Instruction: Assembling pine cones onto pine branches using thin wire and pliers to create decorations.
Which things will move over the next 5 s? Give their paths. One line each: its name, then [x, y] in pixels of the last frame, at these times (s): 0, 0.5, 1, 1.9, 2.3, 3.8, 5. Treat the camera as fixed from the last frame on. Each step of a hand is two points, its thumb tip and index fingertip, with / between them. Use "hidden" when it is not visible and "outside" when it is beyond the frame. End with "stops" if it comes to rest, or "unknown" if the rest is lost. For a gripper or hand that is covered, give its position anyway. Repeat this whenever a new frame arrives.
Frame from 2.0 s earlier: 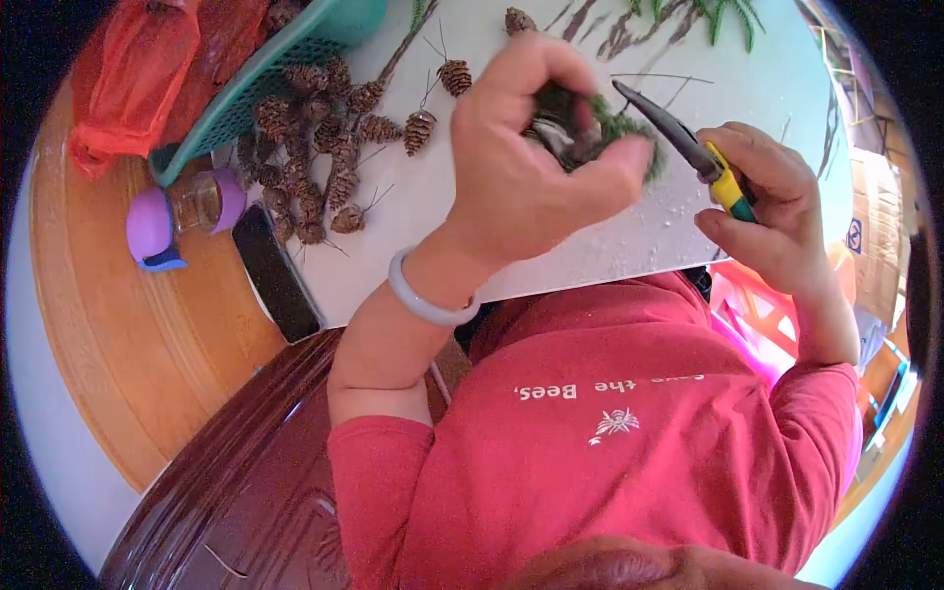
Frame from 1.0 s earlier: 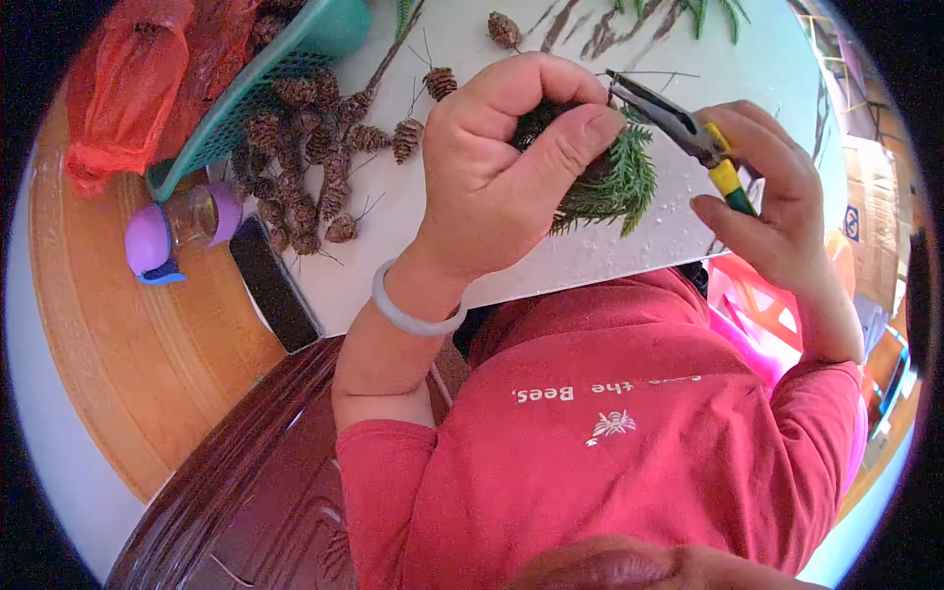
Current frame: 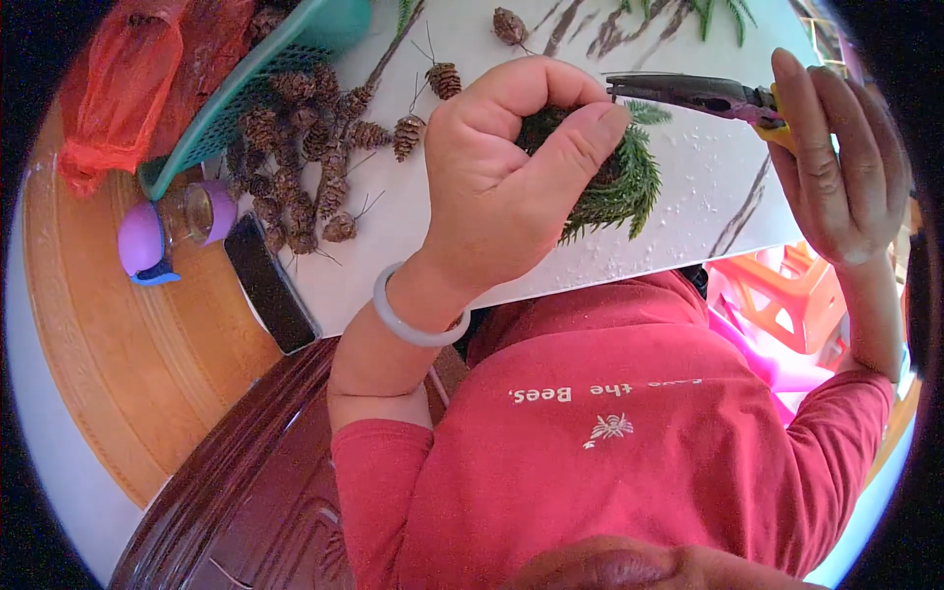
yellow and green pliers: [754, 105] [740, 94] [736, 93] [734, 130] [745, 133] [734, 147] [730, 145]
pine sprig decoration: [602, 168] [586, 162] [589, 154] [623, 148] [635, 160] [640, 153] [637, 165]
left hand: [613, 121]/[606, 104] [595, 111]/[587, 104] [596, 106]/[588, 100] [631, 112]/[616, 91] [637, 130]/[629, 91] [638, 136]/[623, 95] [638, 148]/[628, 114]
right hand: [763, 104]/[759, 48] [771, 114]/[772, 67] [774, 113]/[765, 59] [769, 160]/[747, 87] [767, 181]/[746, 87] [770, 167]/[741, 97] [742, 170]/[735, 112]

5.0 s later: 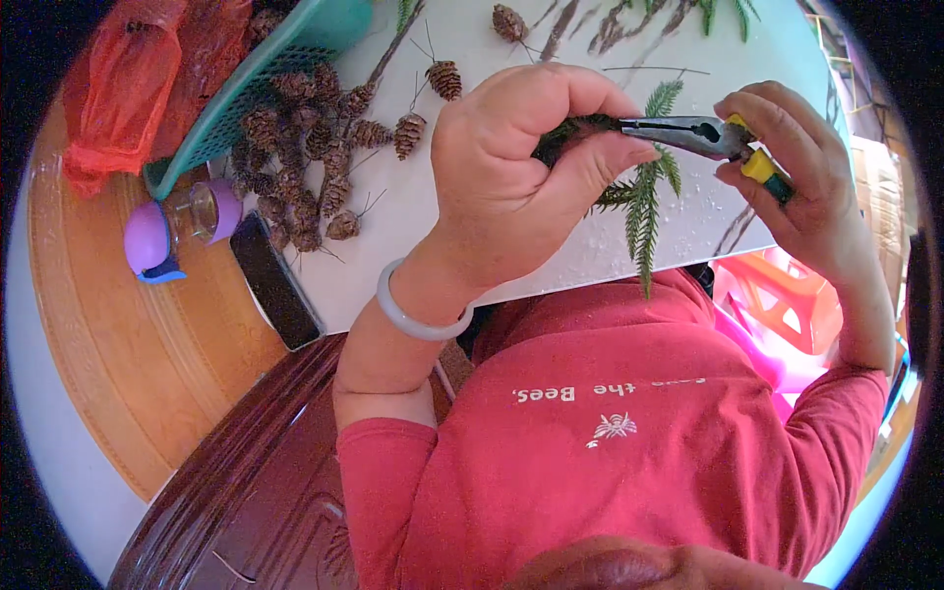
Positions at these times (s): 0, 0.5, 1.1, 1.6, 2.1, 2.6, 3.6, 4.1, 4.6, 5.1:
yellow and green pliers: [733, 142] [731, 143] [688, 93] [675, 82] [663, 72] stops
pine sprig decoration: [627, 165] [625, 159] [412, 214] [487, 123] [697, 67] [714, 303] [898, 371] hidden hidden hidden
left hand: [628, 148]/[617, 113] [628, 145]/[612, 114] [389, 172]/[369, 145] [439, 120]/[431, 55] [618, 52]/outside [680, 346]/[698, 270] unknown
right hand: [739, 169]/[730, 109] [730, 168]/[727, 116] [672, 171]/[661, 88] [649, 126]/[632, 60] [737, 99]/[725, 40] [709, 318]/[702, 266] [894, 378]/[898, 365] unknown

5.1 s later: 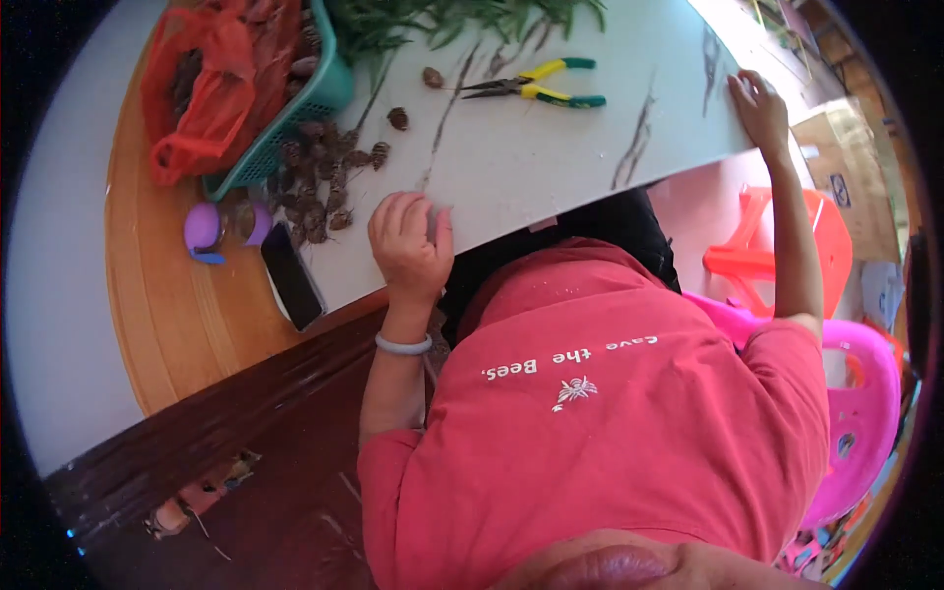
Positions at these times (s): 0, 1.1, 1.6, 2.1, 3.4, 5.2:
left hand: [441, 212]/[428, 204] [571, 215]/[546, 206] [567, 207]/[540, 196] [530, 185]/[501, 172] [490, 218]/[454, 206] [534, 223]/[504, 216]
right hand: [732, 79]/[741, 74] [768, 100]/[775, 100] [768, 93]/[775, 91] [759, 68]/[765, 55] [753, 76]/[759, 72] [741, 93]/[749, 84]

